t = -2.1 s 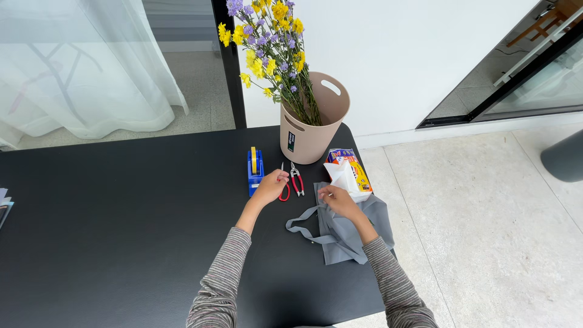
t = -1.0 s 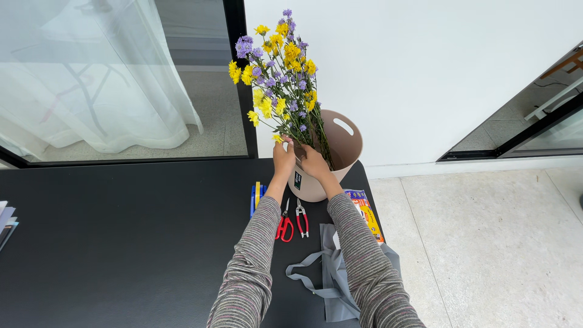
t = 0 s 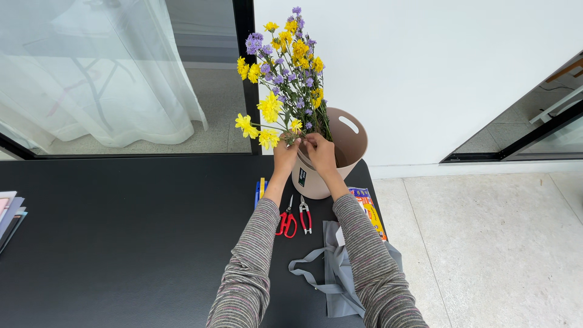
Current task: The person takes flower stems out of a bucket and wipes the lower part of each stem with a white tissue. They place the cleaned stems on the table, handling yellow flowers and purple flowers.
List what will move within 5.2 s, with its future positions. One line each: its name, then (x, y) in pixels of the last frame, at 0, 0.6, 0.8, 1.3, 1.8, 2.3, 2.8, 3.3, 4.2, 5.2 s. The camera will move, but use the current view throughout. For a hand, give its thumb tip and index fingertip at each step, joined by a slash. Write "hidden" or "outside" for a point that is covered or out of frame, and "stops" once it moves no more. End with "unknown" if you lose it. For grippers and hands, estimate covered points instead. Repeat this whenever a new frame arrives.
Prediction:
pale yellow flower stem: (290, 137) (267, 135) (257, 144) (247, 154) (223, 189) (228, 252) outside outside outside outside
left hand: (299, 139)/(298, 129) (288, 140)/(278, 120) (284, 143)/(282, 135) (276, 151)/(277, 149) (239, 179)/(242, 178) (257, 253)/(256, 244) outside outside outside outside
right hand: (309, 141)/(307, 137) (303, 138)/(300, 133) (293, 147)/(290, 143) (289, 157)/(283, 151) (316, 182)/(314, 168) (302, 283)/(302, 277) outside outside outside outside

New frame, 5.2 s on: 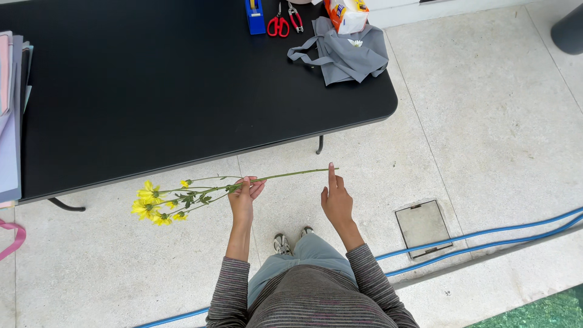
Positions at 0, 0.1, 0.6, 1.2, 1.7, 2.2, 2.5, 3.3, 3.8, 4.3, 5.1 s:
pale yellow flower stem: (231, 187) (233, 184) (227, 143) (231, 88) (222, 84) (227, 76) (226, 77) (220, 85) (158, 123) (139, 173) (118, 205)
white tissue: (335, 2) (335, 2) (335, 2) outside outside (321, 9) (317, 25) (299, 31) (251, 114) (225, 191) (246, 221)
left hand: (246, 178)/(255, 178) (244, 176)/(254, 175) (237, 135)/(248, 135) (237, 79)/(247, 78) (230, 74)/(239, 73) (237, 66)/(246, 67) (236, 67)/(246, 68) (228, 76)/(238, 76) (197, 105)/(211, 106) (181, 170)/(181, 167) (168, 207)/(155, 201)
right hand: (328, 190)/(335, 165) (322, 196)/(325, 170) (346, 119)/(350, 109) (329, 13)/(329, 4) outside outside (335, 30)/(333, 28) (308, 14)/(301, 13) (253, 100)/(237, 105) (215, 175)/(209, 182) (231, 201)/(228, 209)

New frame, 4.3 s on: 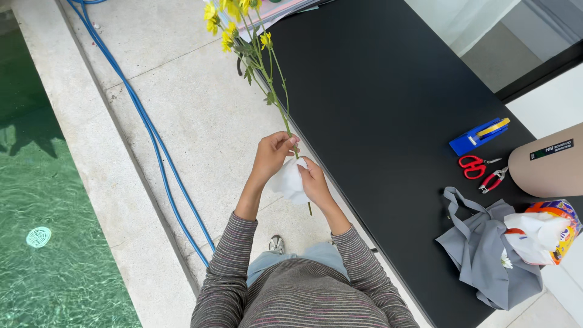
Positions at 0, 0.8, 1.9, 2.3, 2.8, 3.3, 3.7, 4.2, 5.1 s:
pale yellow flower stem: (281, 109) (255, 104) (251, 109) (268, 111) (261, 99) (345, 101) (395, 111) (429, 122) (428, 122)
white tissue: (290, 180) (266, 209) (287, 184) (266, 179) (278, 206) (310, 209) (343, 166) (378, 143) (381, 145)
left hand: (295, 138)/(297, 138) (261, 140)/(263, 128) (253, 134)/(265, 130) (271, 147)/(280, 147) (273, 140)/(281, 145) (333, 125)/(339, 131) (377, 124)/(381, 131) (394, 139)/(399, 136) (396, 139)/(400, 134)
right hand: (301, 167)/(293, 164) (283, 188)/(275, 188) (301, 167)/(291, 169) (283, 153)/(270, 154) (293, 188)/(283, 186) (322, 195)/(313, 190) (345, 163)/(344, 164) (381, 145)/(380, 145) (377, 156)/(373, 160)

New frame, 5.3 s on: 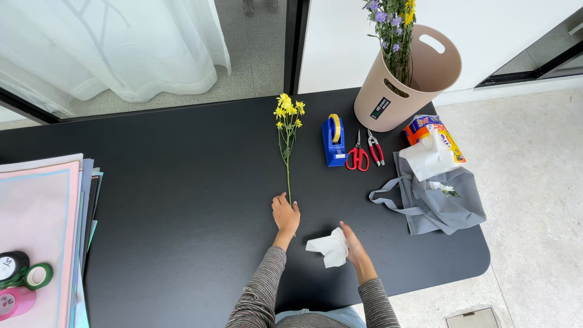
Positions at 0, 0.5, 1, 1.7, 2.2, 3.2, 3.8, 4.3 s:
branched golden yellow flower stem: (406, 18) (406, 18) (406, 18) (406, 18) (408, 0) outside outside (331, 150)
white tissue: (329, 248) (376, 224) (423, 103) (390, 76) (393, 74) (408, 68) (408, 78) (390, 130)
left hand: (294, 204)/(285, 194) (333, 164)/(332, 159) (392, 82)/(394, 74) (398, 57)/(396, 48) (394, 60)/(388, 48) (390, 52)/(396, 50) (385, 37)/(389, 32) (332, 120)/(335, 110)
right hand: (338, 222)/(330, 231) (373, 201)/(366, 202) (425, 78)/(421, 76) (391, 54)/(392, 49) (395, 55)/(395, 54) (410, 50)/(415, 42) (413, 62)/(415, 50) (397, 113)/(397, 101)

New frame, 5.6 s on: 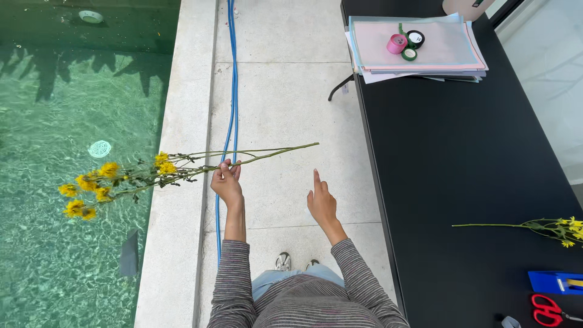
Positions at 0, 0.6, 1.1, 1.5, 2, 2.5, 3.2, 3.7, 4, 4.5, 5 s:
branched golden yellow flower stem: (191, 169) (176, 169) (191, 161) (206, 148) (203, 140) (197, 128) (243, 101) (247, 95) (258, 98) (279, 93) (282, 90)
white tissue: hidden hidden hidden hidden (334, 168) (328, 156) (301, 190) (308, 196) (323, 194) (306, 173) (311, 177)
left hand: (223, 164)/(228, 160) (214, 166)/(220, 163) (227, 160)/(234, 156) (238, 151)/(245, 147) (239, 145)/(246, 141) (238, 142)/(246, 139) (285, 150)/(281, 136) (280, 138)/(280, 125) (284, 139)/(287, 125) (301, 147)/(308, 132) (310, 146)/(315, 138)
right hand: (311, 191)/(314, 173) (306, 199)/(304, 182) (310, 194)/(310, 171) (321, 175)/(329, 150) (333, 180)/(342, 158) (343, 164)/(348, 148) (312, 175)/(310, 187) (315, 180)/(314, 197) (326, 176)/(317, 187) (312, 156)/(298, 171) (323, 160)/(315, 176)

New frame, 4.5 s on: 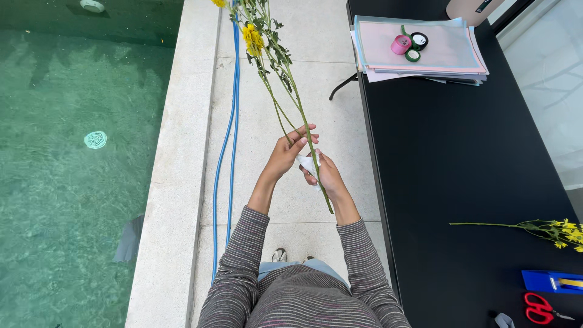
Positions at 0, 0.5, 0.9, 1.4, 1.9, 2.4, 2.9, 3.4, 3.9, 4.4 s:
branched golden yellow flower stem: (288, 82) (291, 79) (285, 78) (292, 79) (294, 81) (317, 85) (345, 88) (489, 128) (548, 200) (579, 203)
white tissue: (309, 165) (313, 170) (327, 190) (317, 188) (333, 183) (323, 187) (337, 206) (397, 210) (440, 232) (453, 228)
left hand: (306, 138)/(313, 123) (315, 137)/(320, 129) (309, 127)/(318, 125) (321, 139)/(324, 133) (315, 134)/(324, 133) (327, 146)/(338, 145) (346, 146)/(357, 147) (440, 178)/(449, 178) (460, 227)/(461, 224) (507, 231)/(502, 223)
right hand: (316, 148)/(301, 162) (326, 153)/(318, 169) (328, 170)/(320, 185) (331, 170)/(327, 189) (341, 170)/(331, 183) (338, 172)/(325, 186) (348, 198)/(337, 208) (393, 204)/(392, 204) (444, 229)/(441, 230) (456, 226)/(457, 228)

